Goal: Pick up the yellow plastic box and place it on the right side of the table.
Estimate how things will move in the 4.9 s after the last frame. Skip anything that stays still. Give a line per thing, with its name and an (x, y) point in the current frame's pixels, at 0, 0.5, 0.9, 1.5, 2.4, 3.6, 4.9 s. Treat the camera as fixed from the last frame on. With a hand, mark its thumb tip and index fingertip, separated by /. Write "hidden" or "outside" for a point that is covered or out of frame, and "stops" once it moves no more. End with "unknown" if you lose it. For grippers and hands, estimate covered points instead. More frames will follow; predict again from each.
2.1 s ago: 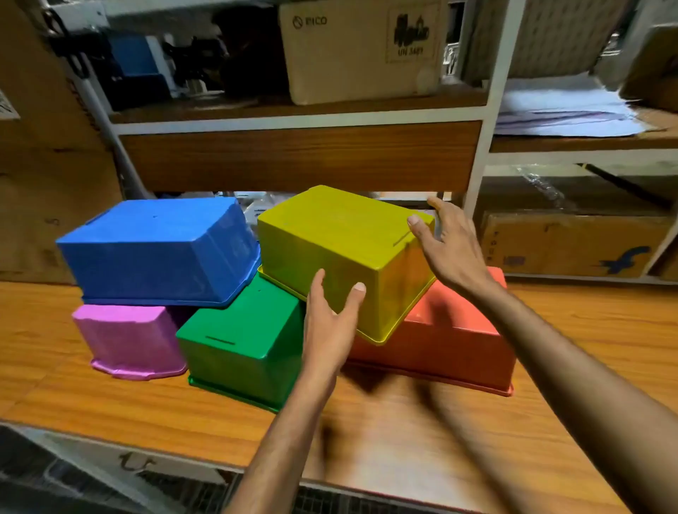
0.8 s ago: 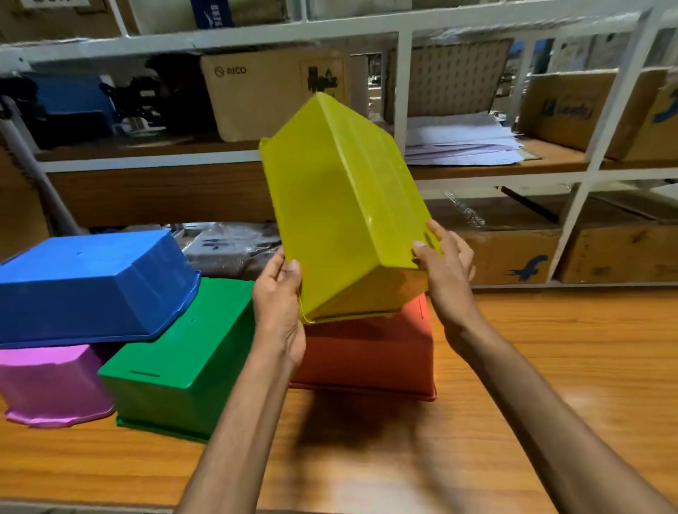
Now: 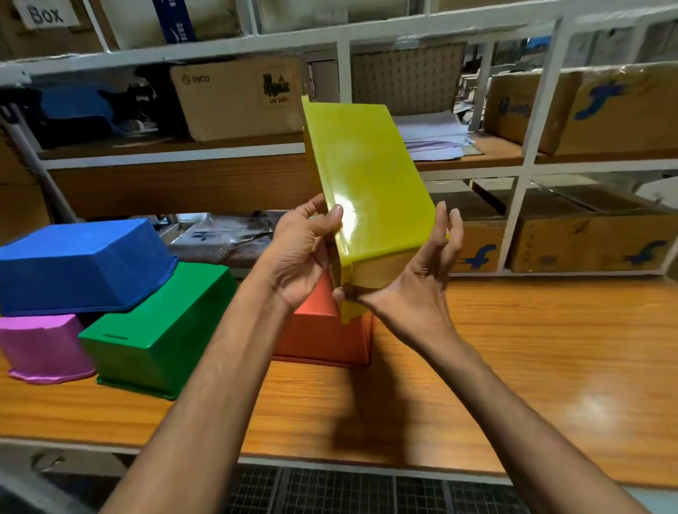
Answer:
yellow plastic box: (369, 199) (359, 181) (334, 197) (356, 204) outside outside (653, 312)
left hand: (343, 217)/(345, 200) (300, 192)/(302, 188) (285, 233)/(286, 232) (277, 220)/(279, 207) (601, 414)/(601, 422) outside outside/(677, 285)
right hand: (332, 293)/(441, 207) (329, 252)/(412, 198) (345, 236)/(414, 217) (406, 243)/(417, 213) outside outside outside

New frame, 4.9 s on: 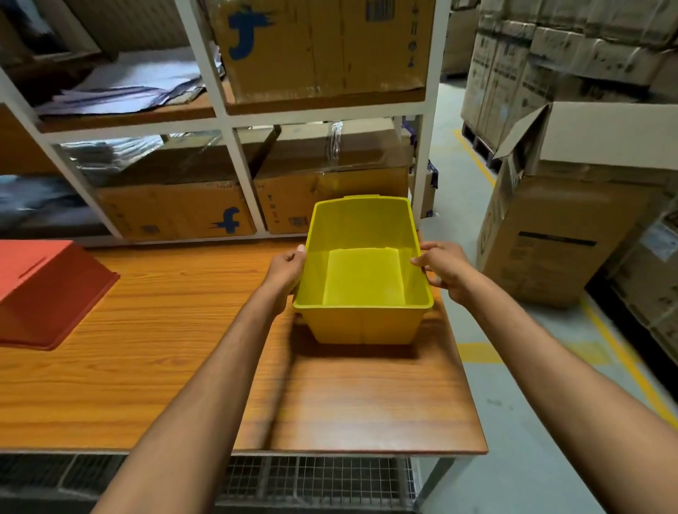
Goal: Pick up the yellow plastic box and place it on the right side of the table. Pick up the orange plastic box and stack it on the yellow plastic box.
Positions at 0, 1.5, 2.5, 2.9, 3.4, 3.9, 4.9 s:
yellow plastic box: (363, 273) (353, 257) stops
orange plastic box: (48, 291) (48, 291) (48, 291) (62, 301) (52, 287) (33, 252) outside
left hand: (303, 246)/(314, 254) outside outside outside outside outside outside
right hand: (414, 261)/(412, 247) outside outside outside/(9, 276) outside outside outside

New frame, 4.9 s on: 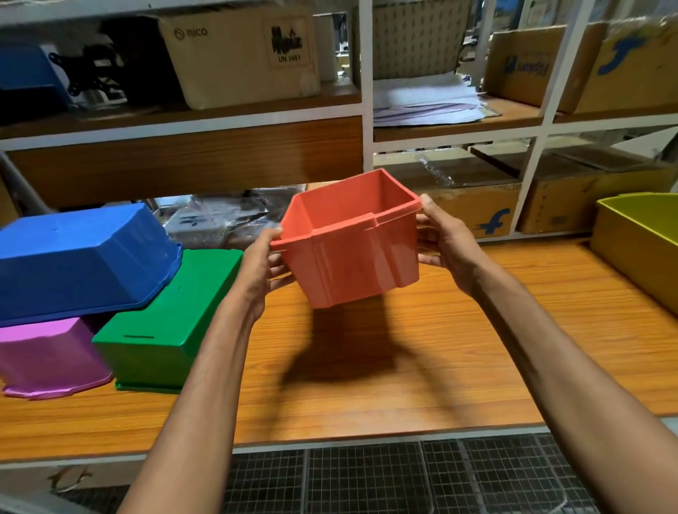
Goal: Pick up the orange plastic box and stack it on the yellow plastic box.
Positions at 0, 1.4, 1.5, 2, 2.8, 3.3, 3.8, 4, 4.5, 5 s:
orange plastic box: (350, 240) (408, 335) (436, 351) (655, 506) outside outside outside outside outside outside
left hand: (283, 234)/(297, 245) (341, 289)/(345, 297) (363, 300)/(366, 307) (581, 420)/(571, 422) outside outside outside outside outside outside
right hand: (424, 200)/(400, 226) (475, 320)/(478, 319) (507, 339)/(512, 338) outside unknown

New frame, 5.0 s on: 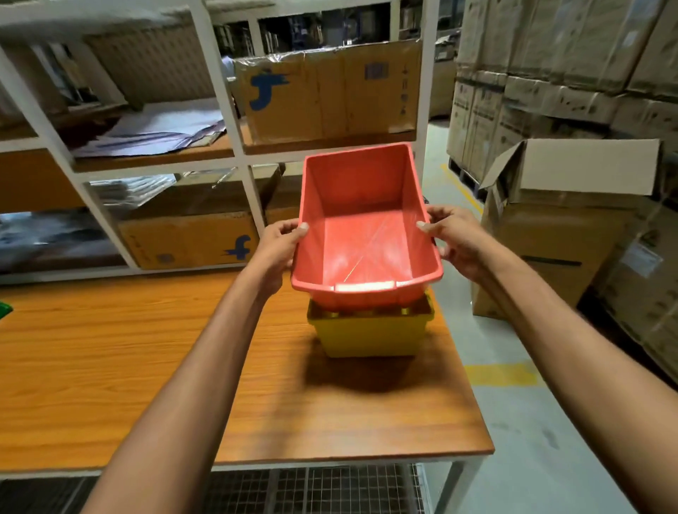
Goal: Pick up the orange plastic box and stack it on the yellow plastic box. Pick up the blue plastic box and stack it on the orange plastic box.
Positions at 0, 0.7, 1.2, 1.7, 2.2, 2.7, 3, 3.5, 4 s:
orange plastic box: (366, 230) (366, 264) (363, 255) (363, 255) (363, 255) (363, 255) hidden hidden hidden
left hand: (306, 226)/(311, 226) (317, 250)/(318, 251) (304, 250)/(298, 240) (308, 374)/(300, 346) outside outside outside outside outside
right hand: (419, 232)/(409, 218) (413, 260)/(407, 252) (426, 261)/(426, 241) (402, 387)/(400, 359) outside outside outside outside outside

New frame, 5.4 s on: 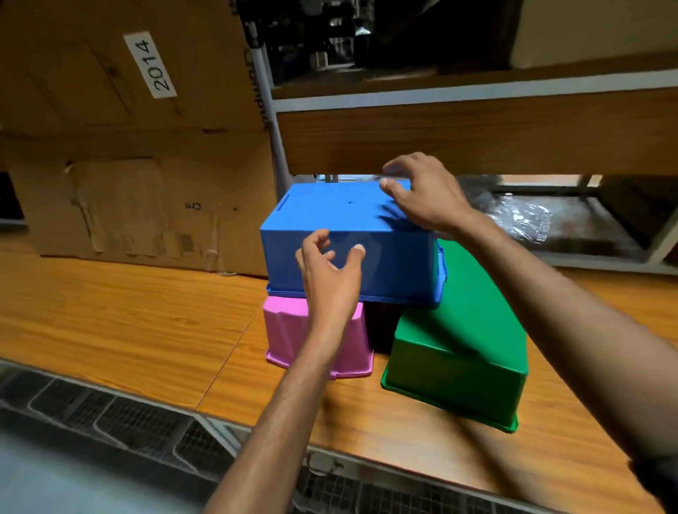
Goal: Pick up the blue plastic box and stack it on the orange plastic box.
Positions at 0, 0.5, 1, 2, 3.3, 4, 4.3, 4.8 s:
blue plastic box: (355, 242) (354, 249) (419, 215) (421, 114) (607, 274) outside hidden hidden
left hand: (361, 245)/(328, 231) (360, 250)/(325, 240) (334, 185)/(353, 183) (338, 170)/(352, 166) (511, 185)/(512, 194) outside outside unknown
right hand: (382, 179)/(386, 168) (415, 190)/(403, 199) (482, 171)/(469, 164) (553, 146)/(556, 104) outside unknown

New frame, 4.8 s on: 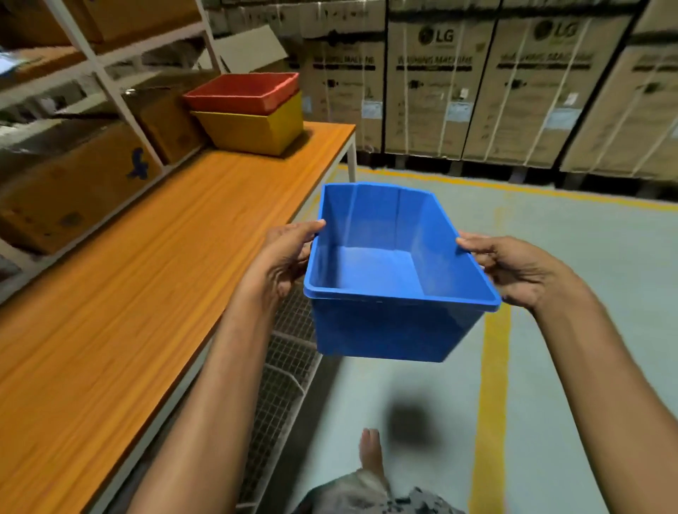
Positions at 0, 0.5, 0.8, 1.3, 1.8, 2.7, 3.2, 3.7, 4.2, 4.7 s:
blue plastic box: (392, 272) (421, 166) (426, 121) (411, 29) outside (265, 17) (266, 48) (265, 56) (278, 38) (278, 38)
left hand: (325, 225)/(325, 232) (372, 151)/(373, 145) (382, 130)/(378, 122) (379, 57)/(371, 43) outside (221, 36)/(213, 31) (225, 65)/(223, 68) (231, 74)/(224, 77) (237, 51)/(223, 47) (275, 49)/(261, 41)
right hand: (459, 247)/(447, 236) (474, 172)/(469, 156) (470, 132)/(468, 110) (446, 52)/(439, 32) (364, 2)/outside (269, 30)/(258, 20) (267, 53)/(263, 51) (268, 60)/(261, 62) (272, 35)/(264, 27) (293, 42)/(285, 32)

